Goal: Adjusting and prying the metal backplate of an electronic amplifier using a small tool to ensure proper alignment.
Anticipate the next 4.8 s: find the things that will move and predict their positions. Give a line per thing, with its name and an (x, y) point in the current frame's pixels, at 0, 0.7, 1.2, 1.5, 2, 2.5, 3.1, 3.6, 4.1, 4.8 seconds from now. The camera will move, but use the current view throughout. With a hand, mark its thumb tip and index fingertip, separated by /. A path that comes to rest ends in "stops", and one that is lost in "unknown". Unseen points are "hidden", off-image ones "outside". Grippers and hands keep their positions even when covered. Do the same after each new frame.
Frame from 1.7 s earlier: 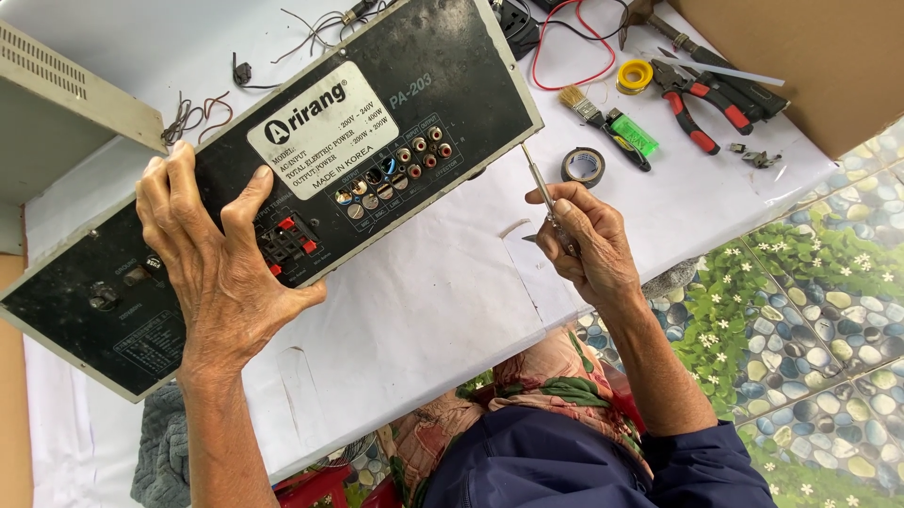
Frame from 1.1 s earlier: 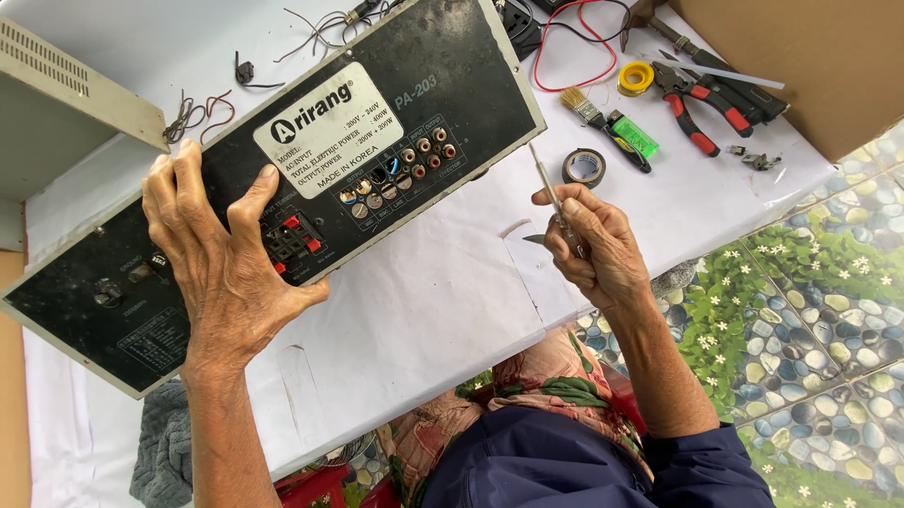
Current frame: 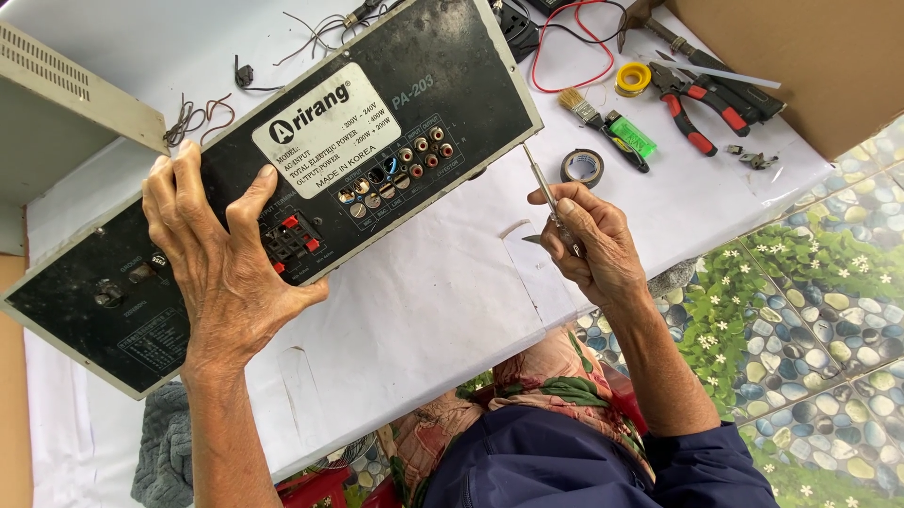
slim clear-handled tester screwdriver: (549, 198) (547, 200) (543, 204) (559, 203) (558, 186) (552, 180) stops
left hand: (329, 271)/(266, 179) (330, 267)/(267, 181) (331, 270)/(268, 182) (327, 267)/(264, 177) (341, 258)/(260, 166) (340, 254)/(257, 161) (337, 252)/(257, 161) (329, 248)/(255, 161) (326, 253)/(254, 162) (321, 264)/(279, 171)
right hand: (561, 201)/(534, 199) (561, 203)/(532, 201) (555, 204)/(527, 202) (569, 205)/(544, 202) (562, 205)/(548, 174) (565, 196)/(560, 169) (563, 197)/(558, 172) (558, 198)/(557, 173) (558, 197)/(558, 172) (560, 191)/(535, 193)

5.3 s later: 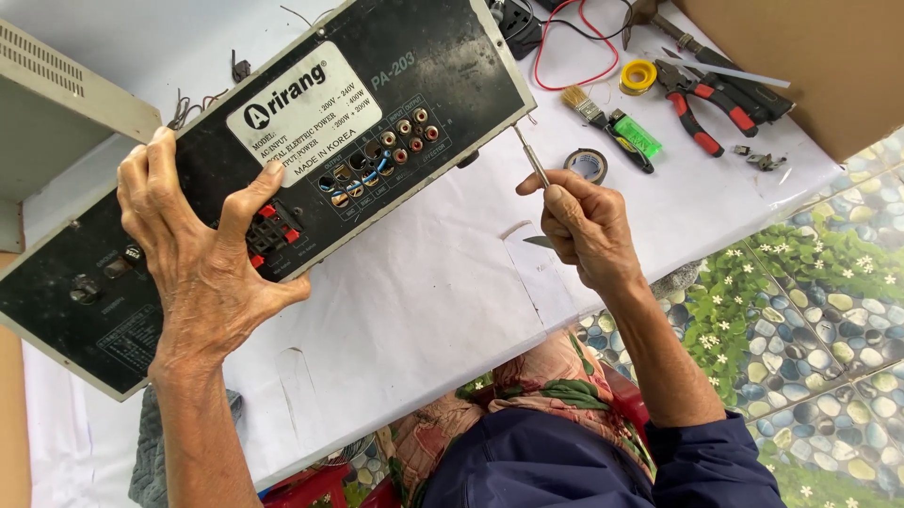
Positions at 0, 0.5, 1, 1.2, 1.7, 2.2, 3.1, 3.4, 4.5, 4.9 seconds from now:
black Arirang amplifier chassis: (277, 181) (271, 181) (268, 193) (263, 189) (261, 189) (260, 192) (270, 190) (271, 192) (281, 202) (279, 204)
left hand: (302, 273)/(275, 174) (310, 276)/(273, 177) (334, 273)/(273, 183) (344, 270)/(265, 150) (349, 262)/(262, 132) (341, 261)/(287, 138) (343, 266)/(296, 142) (346, 268)/(297, 146) (352, 275)/(309, 164) (348, 270)/(309, 161)
right hand: (552, 192)/(524, 194) (554, 192)/(526, 199) (554, 186)/(524, 194) (553, 183)/(523, 190) (553, 183)/(523, 189) (549, 178)/(532, 196) (544, 181)/(531, 199) (545, 188)/(527, 193) (550, 178)/(543, 211) (545, 179)/(533, 199)

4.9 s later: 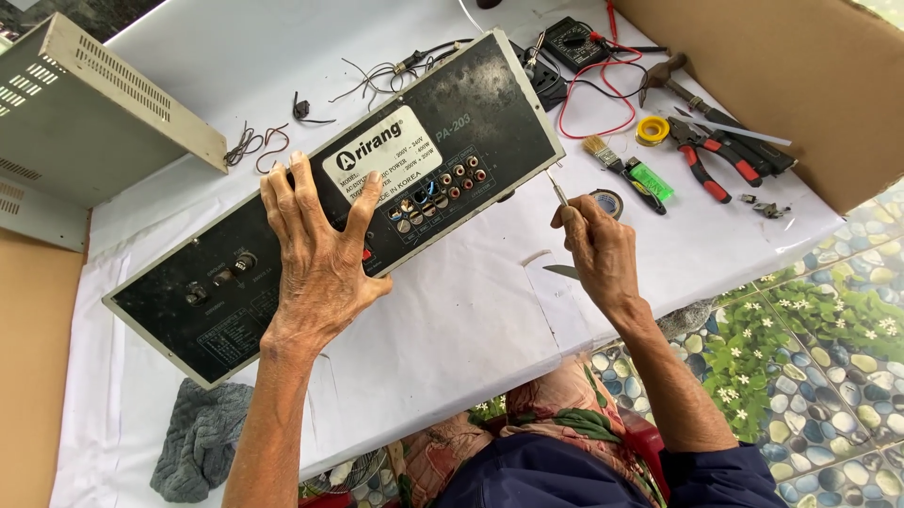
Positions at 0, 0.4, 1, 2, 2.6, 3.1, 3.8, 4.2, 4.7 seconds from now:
black Arirang amplifier chassis: (343, 212) (342, 208) (343, 207) (351, 210) (336, 231) (344, 208) (355, 238) (389, 256) (394, 265)
slim clear-handled tester screwdriver: (564, 203) (564, 199) (560, 198) hidden (572, 200) (567, 169) (577, 231) (593, 282) (592, 298)
left hand: (390, 276)/(375, 177) (392, 275)/(376, 175) (393, 279)/(374, 175) (392, 289)/(393, 194) (367, 302)/(367, 213) (345, 238)/(396, 180) (304, 276)/(286, 295) (366, 346)/(347, 366) (367, 377)/(354, 380)
right hand: (569, 209)/(557, 226) (567, 209)/(557, 222) (562, 206)/(557, 231) (615, 198)/(611, 207) (527, 201)/(543, 176) (519, 177)/(538, 151) (533, 241)/(552, 225) (559, 295)/(584, 287) (565, 310)/(581, 293)

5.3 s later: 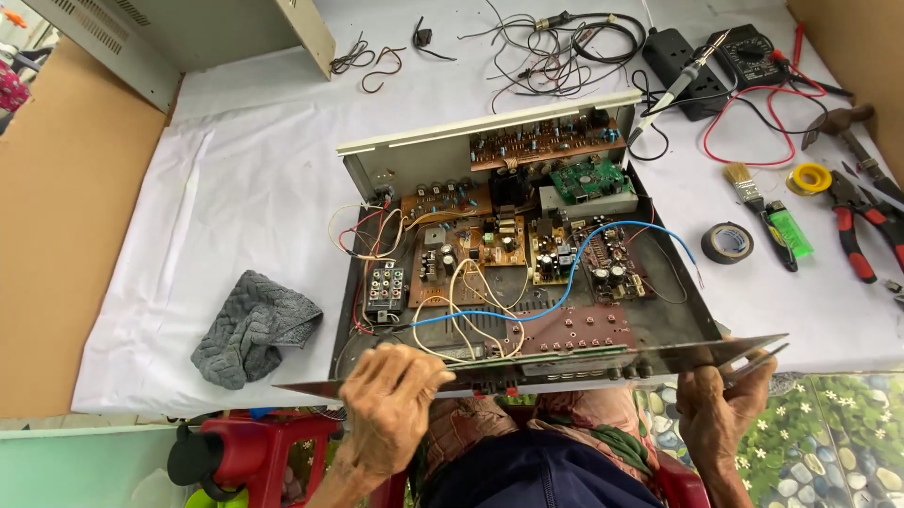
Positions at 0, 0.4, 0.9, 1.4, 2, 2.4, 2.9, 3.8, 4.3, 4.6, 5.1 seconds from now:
black Arirang amplifier chassis: (511, 265) (509, 259) (507, 256) (500, 242) (499, 231) (492, 221) (490, 213) (507, 203) (510, 203) stops
slim clear-handled tester screwdriver: (749, 367) (767, 360) (779, 344) (814, 303) (829, 301) (798, 277) (728, 321) (739, 312) stops
left hand: (445, 359)/(430, 363) (567, 389)/(543, 347) (536, 315)/(554, 303) (539, 329)/(554, 241) (532, 313)/(552, 212) (531, 312)/(554, 198) (537, 300)/(551, 180) (560, 286)/(544, 166) (565, 286)/(547, 168) (576, 290)/(548, 167) (576, 289)/(548, 167)
right hand: (708, 361)/(727, 352) (713, 346)/(728, 338) (718, 331)/(737, 313) (777, 303)/(752, 287) (824, 287)/(791, 280) (775, 286)/(762, 277) (728, 348)/(721, 305) (728, 335)/(739, 302) stops

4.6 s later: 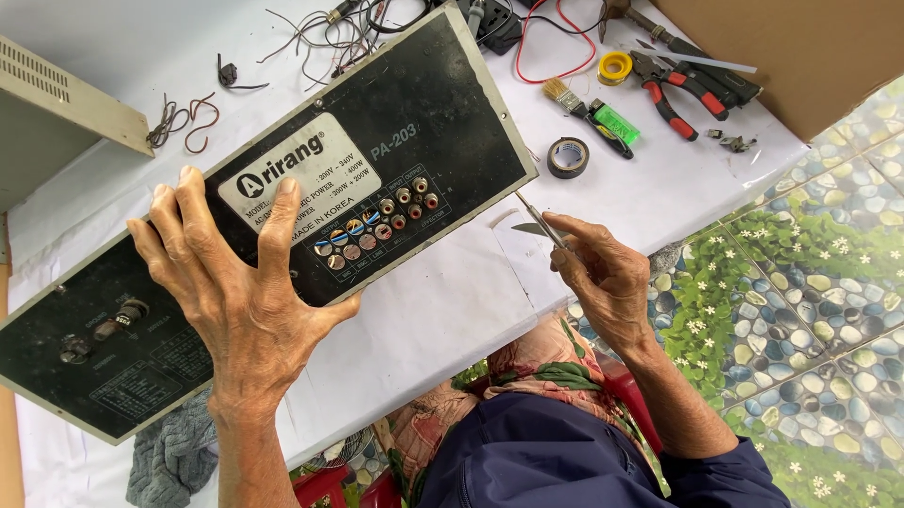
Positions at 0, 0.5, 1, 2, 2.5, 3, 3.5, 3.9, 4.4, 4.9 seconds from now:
slim clear-handled tester screwdriver: (549, 231) (553, 229) (552, 230) (545, 231) (544, 229) (555, 222) (594, 202) (625, 186) stops
grey metal knife blade: (531, 229) (531, 229) (531, 229) (531, 229) (531, 229) (531, 229) (531, 229) (552, 235) (601, 210) (590, 217)
left hand: (392, 280)/(289, 182) (392, 279)/(290, 182) (387, 282)/(291, 184) (375, 292)/(289, 184) (363, 302)/(302, 190) (366, 298)/(311, 189) (373, 307)/(311, 187) (368, 305)/(310, 188) (367, 307)/(308, 188) (359, 320)/(305, 193)
right hand: (556, 250)/(551, 219) (561, 250)/(556, 218) (558, 253)/(554, 221) (563, 241)/(527, 236) (562, 242)/(535, 254) (569, 233)/(550, 227) (579, 202)/(578, 179) (563, 240)/(569, 232) (594, 231)/(576, 231) (579, 218)/(571, 218)

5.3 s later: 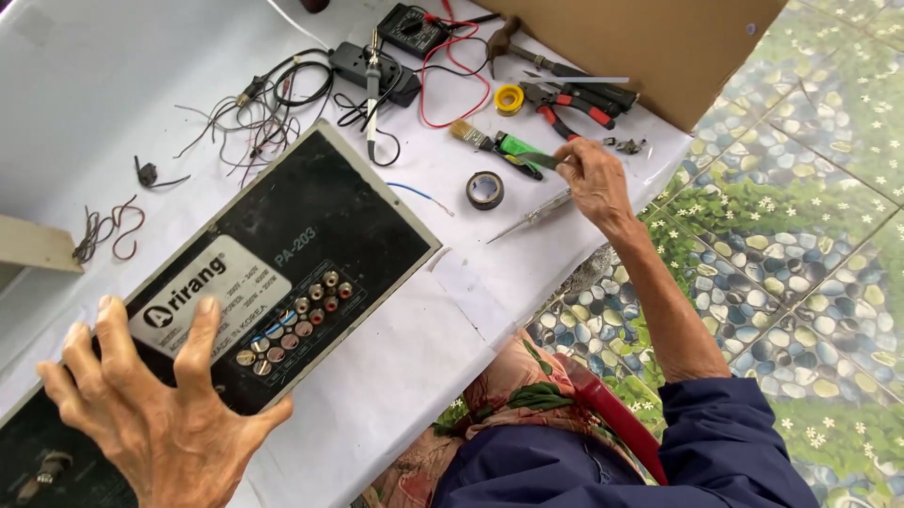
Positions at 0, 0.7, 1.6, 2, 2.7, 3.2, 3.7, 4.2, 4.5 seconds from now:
black Arirang amplifier chassis: (205, 339) (213, 316) (210, 311) (212, 310) (194, 345) (202, 343) (203, 348) (188, 356) (189, 356)
grey metal knife blade: (547, 161) (493, 225) stops
black-handled screwdriver: (586, 96) (586, 96) (586, 96) (586, 96) (586, 96) (546, 86) (530, 76) (453, 277) (426, 304)
translucent glue stick: (585, 80) (585, 80) (568, 83) (557, 88) hidden hidden hidden hidden hidden
left hand: (296, 388)/(197, 311) (293, 378)/(196, 305) (290, 381)/(195, 304) (290, 381)/(198, 301) (293, 401)/(194, 311) (292, 405)/(202, 308) (292, 406)/(200, 306) (301, 387)/(198, 299) (304, 390)/(198, 300)
right hand: (555, 172)/(551, 167) (517, 166)/(511, 166) (595, 79)/(583, 78) (571, 91)/(568, 91) (569, 88)/(573, 87) (555, 94)/(575, 80) (552, 56)/(556, 40) (525, 288)/(505, 272) (497, 305)/(472, 289)

